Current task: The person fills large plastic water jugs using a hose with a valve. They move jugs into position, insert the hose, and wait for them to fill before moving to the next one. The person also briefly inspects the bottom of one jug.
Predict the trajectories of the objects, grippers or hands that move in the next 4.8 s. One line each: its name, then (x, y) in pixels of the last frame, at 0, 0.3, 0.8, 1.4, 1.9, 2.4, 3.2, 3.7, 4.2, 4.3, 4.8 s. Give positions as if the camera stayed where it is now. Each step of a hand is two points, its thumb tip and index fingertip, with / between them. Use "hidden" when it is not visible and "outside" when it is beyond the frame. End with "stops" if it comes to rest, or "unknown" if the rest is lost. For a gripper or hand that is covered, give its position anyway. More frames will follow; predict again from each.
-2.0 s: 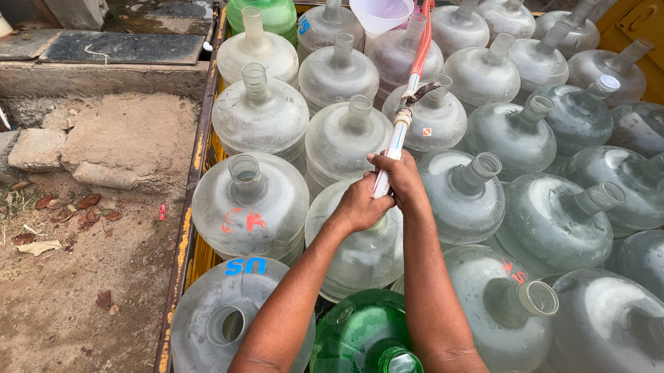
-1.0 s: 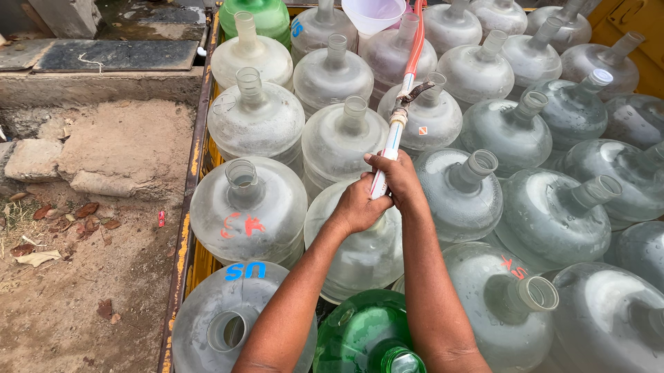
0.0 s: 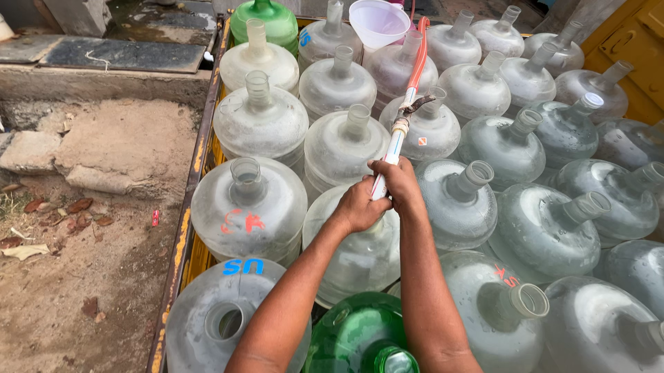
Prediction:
orange hose with white pipe and valve: (403, 116) (394, 112) (394, 98) (374, 92) (391, 86) (399, 104) (391, 99) (404, 105) (391, 92) stops
clear plastic water jug: (337, 91) (337, 91) (337, 91) (337, 91) (337, 91) (337, 91) outside outside outside outside (521, 160)
left hand: (389, 203)/(385, 194) (378, 216)/(362, 185) (193, 255)/(206, 221) (155, 166)/(164, 149) (192, 48)/(199, 28) (328, 45)/(331, 13) outside outside outside outside (406, 110)/(446, 68)
right hand: (372, 162)/(377, 167) (380, 160)/(391, 163) (390, 150)/(410, 147) (380, 144)/(399, 137) (390, 156)/(413, 152) (380, 167)/(401, 176) (375, 166)/(396, 176) (390, 171)/(409, 181) (382, 161)/(403, 172) stops

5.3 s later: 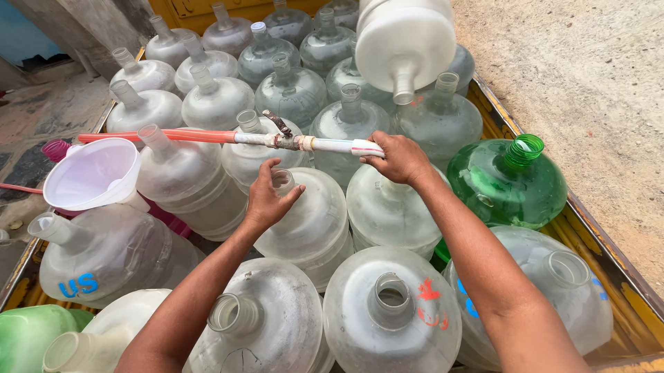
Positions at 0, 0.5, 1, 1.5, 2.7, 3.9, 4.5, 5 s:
orange hose with white pipe and valve: (287, 142) (289, 144) (287, 146) (303, 147) (301, 135) (295, 138) (292, 145) (295, 148)
white plastic funnel: (93, 174) (93, 174) (93, 174) (93, 174) (93, 174) (100, 164) (172, 74) hidden
clear plastic water jug: (303, 223) (262, 210) (148, 179) (242, 185) (300, 223) stops
left hand: (302, 188)/(278, 159) (208, 158)/(165, 137) (18, 120)/outside (161, 114)/(109, 101) outside (124, 183)/(123, 180) (186, 101)/(180, 96) unknown

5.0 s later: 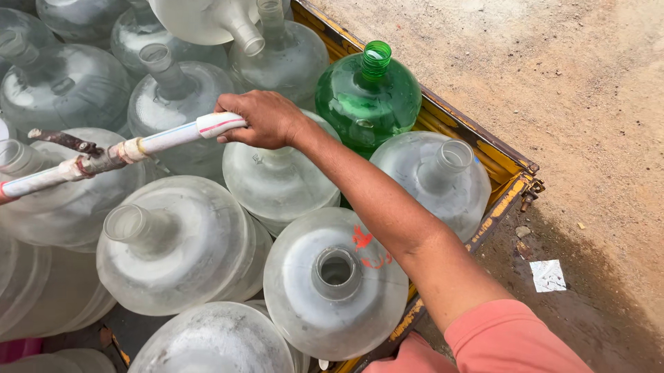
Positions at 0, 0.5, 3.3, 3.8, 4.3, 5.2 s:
orange hose with white pipe and valve: (102, 162) (94, 171) (112, 146) (120, 141) (123, 120) (88, 132)
clear plastic water jug: (205, 15) (205, 15) (205, 15) (205, 15) outside outside
clear water jug with blue US marking: outside outside hidden hidden outside (25, 351)
right hand: (221, 140)/(223, 119) (219, 144)/(218, 124) (226, 121)/(234, 108) (232, 118)/(239, 105) (241, 117)/(246, 107) (213, 123)/(209, 103)

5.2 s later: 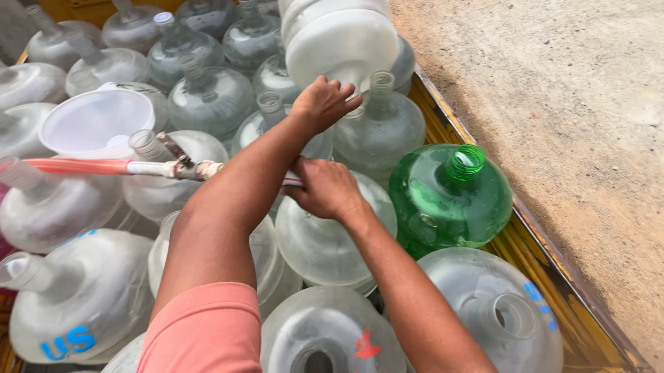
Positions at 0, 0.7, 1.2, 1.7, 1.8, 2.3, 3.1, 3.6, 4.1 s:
orange hose with white pipe and valve: (187, 170) (183, 169) (176, 176) (214, 163) (208, 161) (190, 177) (181, 174) stops
clear plastic water jug: (339, 41) (321, 9) outside outside outside (9, 313) stops
left hand: (335, 107)/(355, 95) (323, 28)/outside outside outside outside outside (286, 183)/(281, 160) (286, 182)/(281, 160) (221, 157)/(209, 136)
right hand: (284, 188)/(288, 168) (284, 189)/(295, 173) (273, 186)/(285, 169) (291, 169)/(309, 164) (291, 171)/(309, 164) (279, 189)/(296, 172) (281, 182)/(298, 168) (290, 178)/(302, 172) (284, 179)/(298, 172)

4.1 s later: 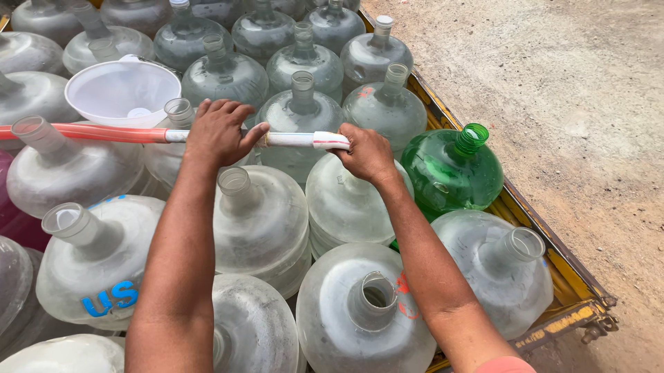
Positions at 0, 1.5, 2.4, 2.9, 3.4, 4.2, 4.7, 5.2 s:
left hand: (272, 126)/(257, 107) (346, 152)/(335, 130) stops
right hand: (329, 149)/(341, 144) (341, 151)/(341, 142) stops

